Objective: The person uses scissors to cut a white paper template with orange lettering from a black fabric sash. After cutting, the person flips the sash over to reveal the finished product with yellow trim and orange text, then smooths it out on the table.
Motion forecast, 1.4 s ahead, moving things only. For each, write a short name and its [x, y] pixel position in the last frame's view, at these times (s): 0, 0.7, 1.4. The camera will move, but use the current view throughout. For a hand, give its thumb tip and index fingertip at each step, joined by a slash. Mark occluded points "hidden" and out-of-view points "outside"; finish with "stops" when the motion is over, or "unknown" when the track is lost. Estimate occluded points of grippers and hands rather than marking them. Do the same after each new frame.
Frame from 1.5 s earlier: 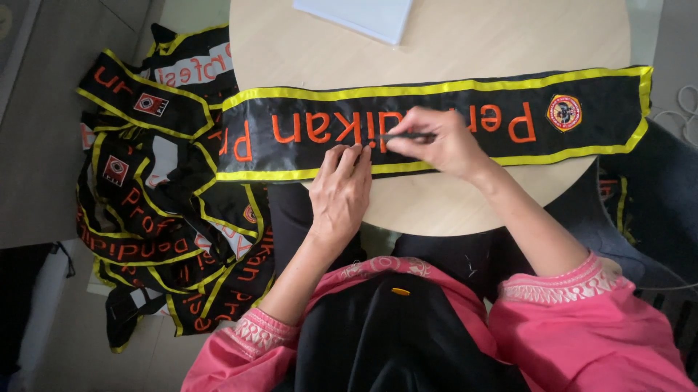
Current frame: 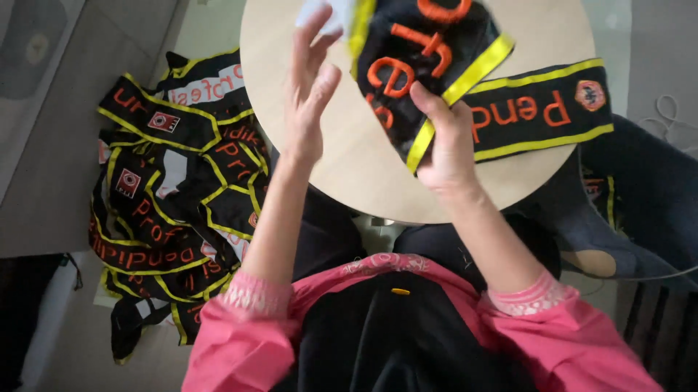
black sash with yellow trim and orange lettering: [442, 82] [414, 118] [435, 116]
left hand: [335, 72]/[326, 15] [266, 122]/[265, 116] [368, 95]/[366, 85]
right hand: [413, 89]/[406, 66] [596, 104]/[596, 142] [515, 103]/[533, 94]

